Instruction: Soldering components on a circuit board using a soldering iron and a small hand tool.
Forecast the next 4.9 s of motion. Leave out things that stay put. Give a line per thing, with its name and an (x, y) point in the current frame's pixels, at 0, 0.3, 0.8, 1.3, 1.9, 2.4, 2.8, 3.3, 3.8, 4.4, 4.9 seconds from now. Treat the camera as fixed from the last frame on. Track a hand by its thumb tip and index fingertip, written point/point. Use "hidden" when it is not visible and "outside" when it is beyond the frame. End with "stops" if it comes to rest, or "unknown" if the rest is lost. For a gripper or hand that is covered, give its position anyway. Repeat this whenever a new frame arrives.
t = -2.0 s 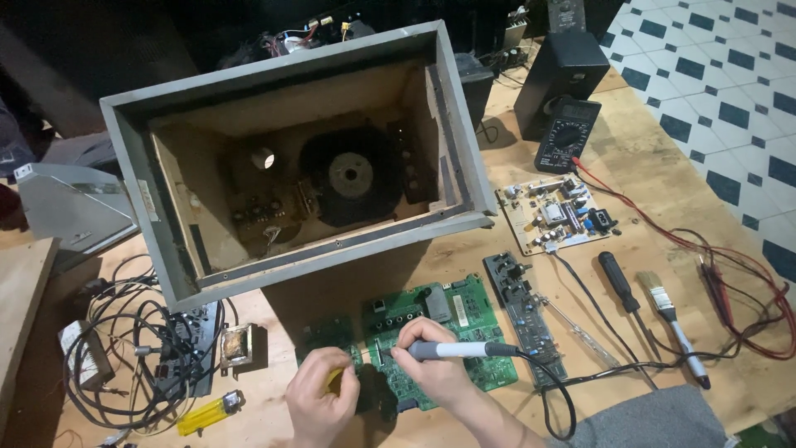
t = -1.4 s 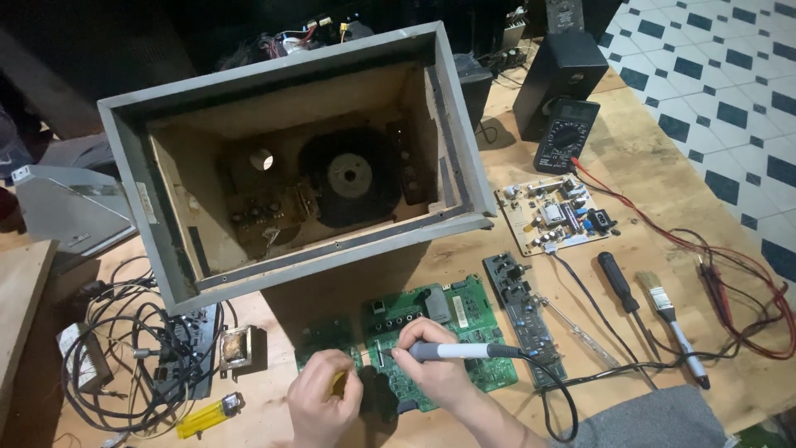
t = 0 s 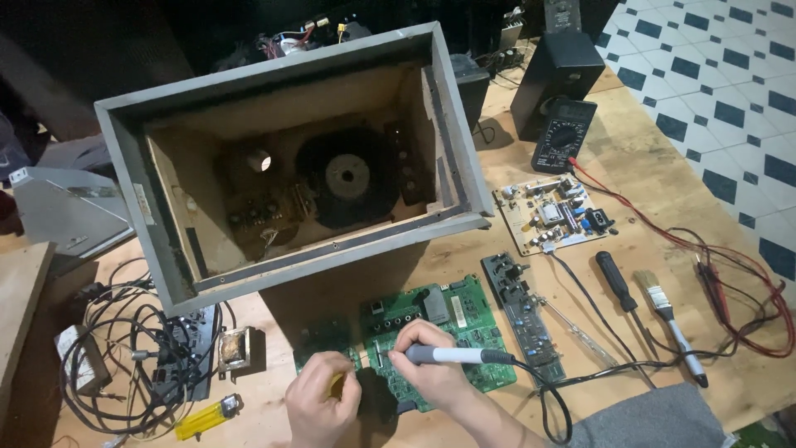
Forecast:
white and grey soldering iron: (445, 355) (445, 352) (453, 349) (449, 349) (446, 350) (458, 347) (455, 349) (455, 349) (453, 340) (442, 330) (444, 318)
yellow solder wire spool: (336, 385) (336, 383) (330, 378) (334, 375) (336, 376) (336, 376) (336, 374) (335, 373) (323, 366) (323, 370) (330, 369)
left hand: (349, 373)/(351, 372) (351, 372)/(352, 372) (345, 367)/(345, 363) (350, 364)/(346, 360) (352, 365)/(349, 361) (350, 363)/(349, 359) (350, 361)/(349, 357) (348, 361)/(347, 357) (333, 355)/(333, 345) (334, 360)/(336, 348) (341, 360)/(343, 349)
right hand: (390, 352)/(401, 356) (391, 352)/(402, 356) (398, 341)/(407, 344) (392, 345)/(403, 344) (391, 347)/(400, 343) (406, 334)/(410, 342) (403, 335)/(407, 342) (404, 335)/(407, 343) (412, 333)/(407, 323) (410, 328)/(409, 323) (411, 323)/(419, 305)

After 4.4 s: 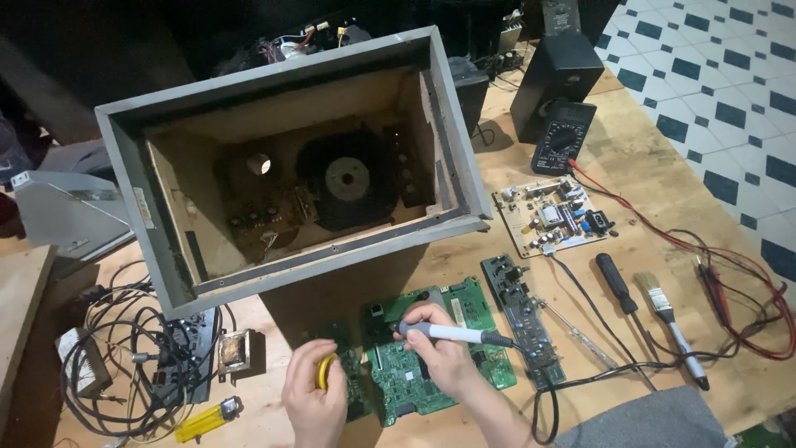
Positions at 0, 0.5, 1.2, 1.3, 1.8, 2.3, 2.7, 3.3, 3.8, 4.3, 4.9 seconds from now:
white and grey soldering iron: (442, 332) (444, 320) (469, 316) (469, 316) (455, 330) (474, 330) (470, 337) (464, 338) (463, 342) (466, 332) (473, 336)
yellow solder wire spool: (323, 372) (330, 371) (352, 364) (356, 365) (368, 368) (366, 377) (357, 384) (358, 385) (356, 383) (360, 385) (370, 381)
left hand: (334, 362)/(336, 350) (341, 362)/(343, 351) (364, 351)/(363, 340) (365, 352)/(366, 341) (378, 358)/(378, 346) (373, 365)/(374, 353) (369, 371)/(369, 363) (367, 371)/(367, 363) (367, 369)/(366, 360) (372, 369)/(369, 361) (381, 366)/(381, 356)
right hand: (410, 330)/(409, 325) (411, 326)/(419, 307) (437, 312)/(440, 306) (436, 313)/(439, 307) (420, 325)/(424, 321) (435, 319)/(438, 319) (429, 324)/(434, 333) (421, 328)/(428, 335) (421, 327)/(426, 333) (428, 323)/(426, 323) (434, 324)/(434, 329)

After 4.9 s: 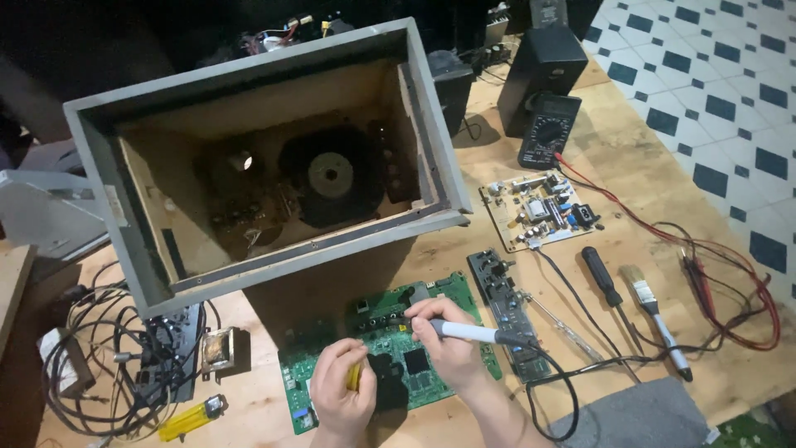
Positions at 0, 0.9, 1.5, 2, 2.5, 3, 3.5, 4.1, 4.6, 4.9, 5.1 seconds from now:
white and grey soldering iron: (455, 330) (463, 329) (467, 331) (465, 331) (458, 331) (476, 327) (477, 328) (469, 325) (461, 328) stops
yellow solder wire spool: (353, 376) (360, 372) (361, 372) (361, 373) (364, 371) (375, 371) (372, 372) (372, 372) (360, 376) stops
left hand: (365, 361)/(364, 351) (371, 357)/(372, 349) (375, 354)/(374, 347) (372, 357)/(374, 351) (372, 357)/(373, 350) (384, 356)/(385, 349) (383, 358)/(384, 348) (383, 359)/(385, 351) (371, 364)/(374, 356) stops
right hand: (416, 318)/(417, 324) (423, 314)/(422, 318) (427, 314)/(428, 322) (423, 315)/(426, 321) (417, 317)/(422, 325) (436, 308)/(437, 315) (436, 309)/(438, 318) (428, 310)/(433, 318) (419, 315)/(426, 327) stops

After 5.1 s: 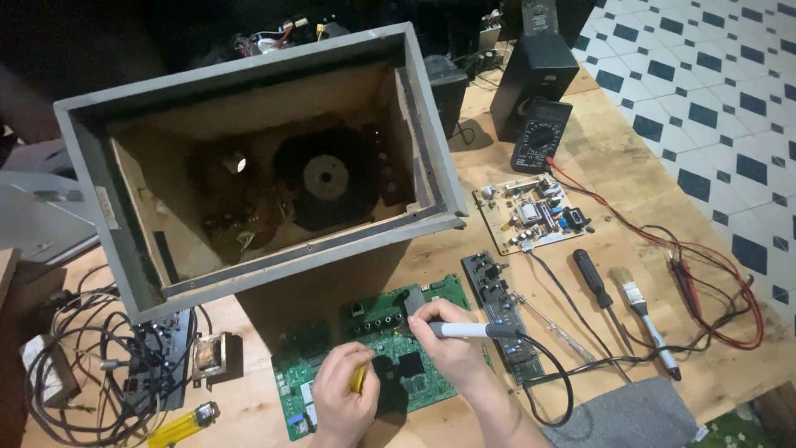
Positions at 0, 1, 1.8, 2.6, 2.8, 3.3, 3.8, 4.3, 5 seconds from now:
white and grey soldering iron: (453, 330) (449, 341) (451, 353) (444, 339) (443, 340) (442, 341) (442, 342) (448, 339) (449, 338)
yellow solder wire spool: (358, 378) (354, 386) (343, 387) (341, 378) (343, 377) (346, 377) (340, 379) (343, 380) (347, 377)
left hand: (367, 364)/(370, 358) (356, 376)/(352, 362) (344, 366)/(350, 364) (357, 361)/(356, 360) (358, 360)/(358, 360) (359, 361)/(359, 361) (356, 364)/(354, 364) (360, 364)/(357, 363) (363, 363)/(361, 360)
right hand: (412, 317)/(417, 328) (399, 346)/(395, 340) (402, 341)/(403, 349) (402, 326)/(405, 334) (400, 328)/(403, 333) (399, 330)/(403, 336) (397, 333)/(405, 341) (403, 329)/(409, 338) (406, 324)/(411, 335)

